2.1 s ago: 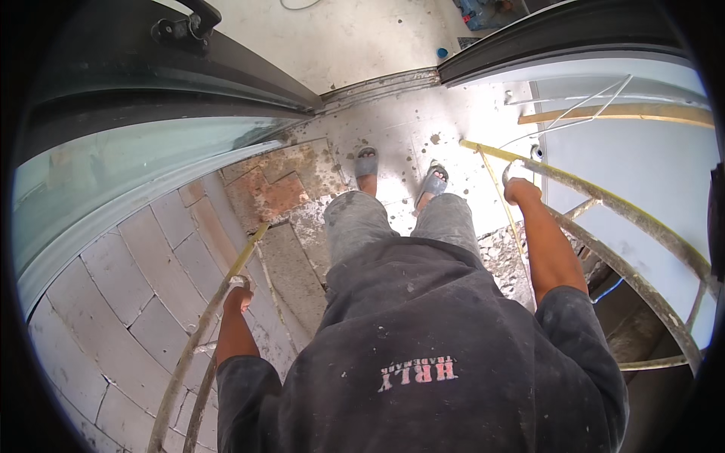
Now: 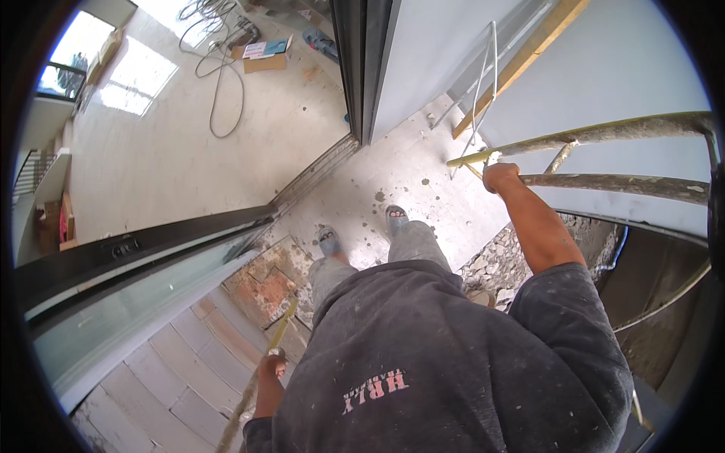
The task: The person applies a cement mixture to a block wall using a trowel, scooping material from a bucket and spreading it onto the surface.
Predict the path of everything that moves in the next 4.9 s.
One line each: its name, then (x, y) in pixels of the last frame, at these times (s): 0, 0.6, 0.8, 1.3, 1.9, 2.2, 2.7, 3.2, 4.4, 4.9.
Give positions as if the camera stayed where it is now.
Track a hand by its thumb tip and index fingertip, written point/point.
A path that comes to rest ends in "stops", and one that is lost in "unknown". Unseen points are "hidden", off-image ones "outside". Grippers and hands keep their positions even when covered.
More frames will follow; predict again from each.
yellow metal scaffold frame: (267, 353) (300, 342) (320, 324) (309, 373) (307, 416) (307, 415) (353, 410) (449, 379) (533, 353) (533, 353)
left hand: (287, 359)/(284, 365) (323, 345)/(320, 352) (339, 327)/(337, 334) (364, 305)/(356, 307) (366, 303)/(362, 306) (369, 298)/(366, 302) (381, 290)/(380, 291) (374, 282)/(378, 286) (315, 384)/(327, 374) (364, 379)/(361, 368)
right hand: (498, 185)/(495, 179) (529, 152)/(526, 150) (536, 135)/(533, 134) (530, 130)/(538, 128) (516, 126)/(519, 125) (496, 119)/(501, 117) (402, 117)/(410, 114) (297, 163)/(302, 159) (235, 356)/(233, 349) (290, 382)/(287, 378)

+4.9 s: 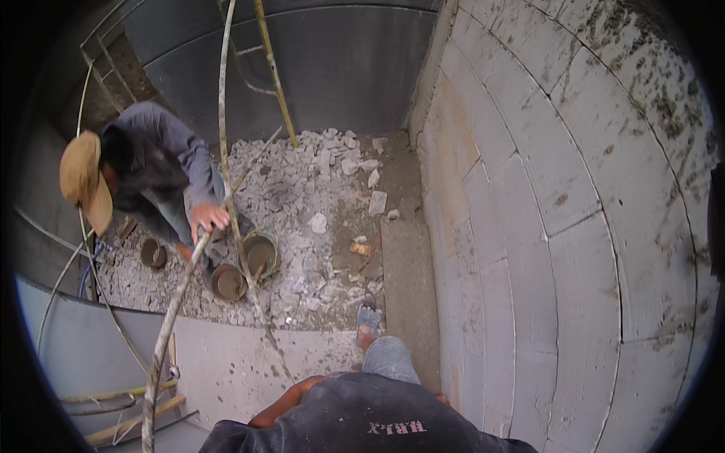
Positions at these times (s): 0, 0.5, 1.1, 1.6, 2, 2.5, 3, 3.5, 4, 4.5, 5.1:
left hand: (335, 378)/(338, 377) (313, 274)/(312, 279) (350, 100)/(346, 105) (427, 47)/(423, 46) (448, 29)/(445, 24) (436, 19)/(439, 23) (456, 34)/(458, 39) (459, 45)/(462, 49) (457, 34)/(462, 37) (444, 2)/(443, 7) outside
right hand: (429, 397)/(431, 397) (439, 256)/(441, 262) (419, 237)/(418, 243) (423, 191)/(421, 194) (420, 196)/(417, 197) (364, 184)/(363, 185) (336, 164)/(332, 167) (324, 181)/(322, 183) (334, 192)/(331, 196) (325, 194)/(328, 204) (342, 185)/(341, 193)

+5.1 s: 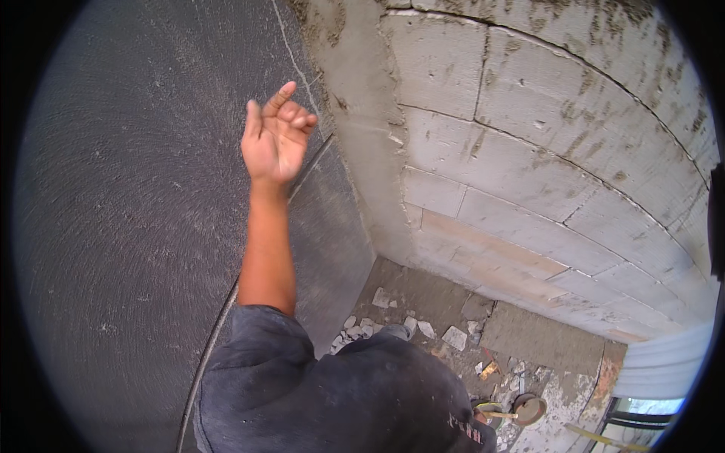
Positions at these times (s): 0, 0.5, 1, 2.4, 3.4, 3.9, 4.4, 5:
left hand: (271, 102)/(291, 97) (352, 112)/(338, 105) (343, 169)/(345, 168) (334, 213)/(335, 223) (371, 296)/(378, 284) (382, 292)/(376, 285) (435, 329)/(427, 316) (506, 346)/(500, 338)
right hand: (479, 417)/(481, 416) (465, 428)/(462, 429) (454, 421)/(447, 426) (445, 420)/(440, 421) (409, 410)/(395, 404) (415, 420)/(418, 425) (456, 425)/(448, 426) (497, 440)/(497, 435)

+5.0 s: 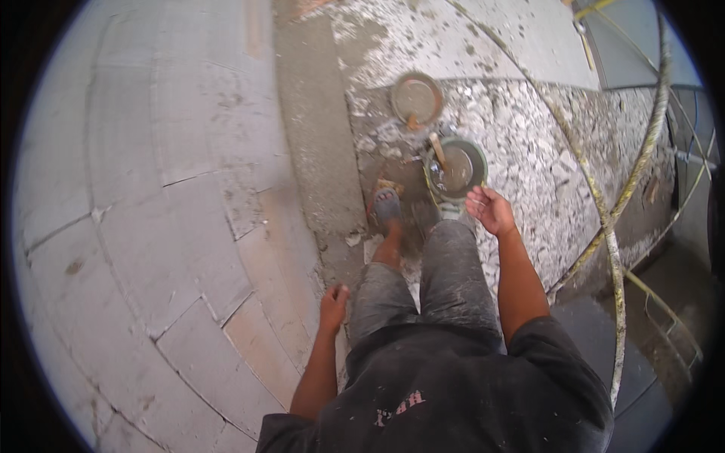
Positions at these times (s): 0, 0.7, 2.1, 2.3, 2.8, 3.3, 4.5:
orange cement bucket: (417, 100) (417, 100) (401, 94) (384, 91) (324, 69) (306, 17) outside
wooden-handled trowel: (412, 118) (412, 118) (420, 125) (415, 110) (357, 89) (338, 12) outside
left hand: (346, 289)/(342, 285) (404, 141)/(406, 144) (420, 92)/(408, 106) (396, 76)/(394, 98) (331, 43)/(338, 64) (302, 4)/(308, 15) outside
right hand: (484, 188)/(474, 190) (471, 177)/(465, 173) (434, 140)/(436, 128) (430, 120)/(430, 110) (372, 86)/(366, 82) (352, 15)/(351, 10) outside

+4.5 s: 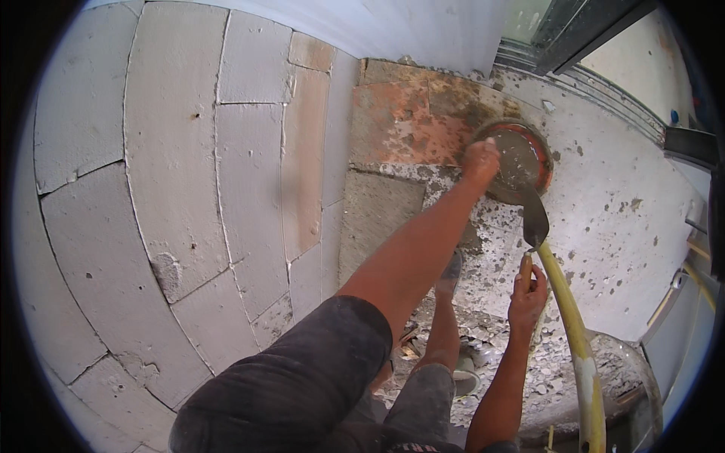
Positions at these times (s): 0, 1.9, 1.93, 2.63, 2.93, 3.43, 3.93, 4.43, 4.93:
wooden-handled trowel: (534, 226) (390, 81) (388, 81) (377, 160) (405, 113) (407, 122) (431, 124) (448, 176) (522, 180)
left hand: (488, 139)/(489, 154) (326, 341)/(321, 324) (326, 340)/(320, 324) (328, 344)/(323, 328) (329, 346)/(324, 329) (331, 347)/(325, 331) (329, 344)/(324, 328) (329, 338)/(325, 322) (333, 339)/(326, 321)
right hand: (520, 276)/(531, 266) (406, 110)/(415, 103) (402, 105)/(411, 98) (406, 172)/(402, 167) (421, 142)/(428, 135) (417, 162)/(427, 157) (429, 154)/(439, 156) (450, 237)/(461, 227) (512, 227)/(520, 227)

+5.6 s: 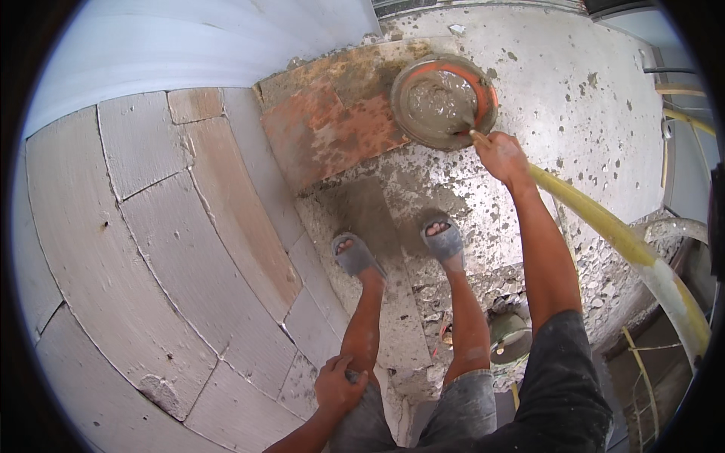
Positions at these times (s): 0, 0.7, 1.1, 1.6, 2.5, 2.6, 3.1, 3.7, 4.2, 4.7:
wooden-handled trowel: (462, 120) (455, 112) (467, 115) (469, 90) (478, 90) (481, 89) (445, 119) (464, 117) (458, 71) (221, 199)
left hand: (364, 375)/(350, 359) (359, 372)/(344, 359) (355, 366)/(342, 353) (356, 368)/(340, 352) (357, 372)/(342, 355) (357, 370)/(342, 353) (353, 370)/(339, 354) (353, 366)/(337, 350) (333, 367)/(322, 353) (344, 371)/(332, 357)
right hand: (477, 138)/(488, 144) (485, 132)/(488, 136) (479, 131)/(479, 133) (499, 110)/(502, 108) (494, 115)/(499, 113) (494, 109)/(502, 110) (471, 150)/(479, 169) (478, 166)/(478, 188) (422, 147)/(430, 142) (250, 263)/(254, 243)

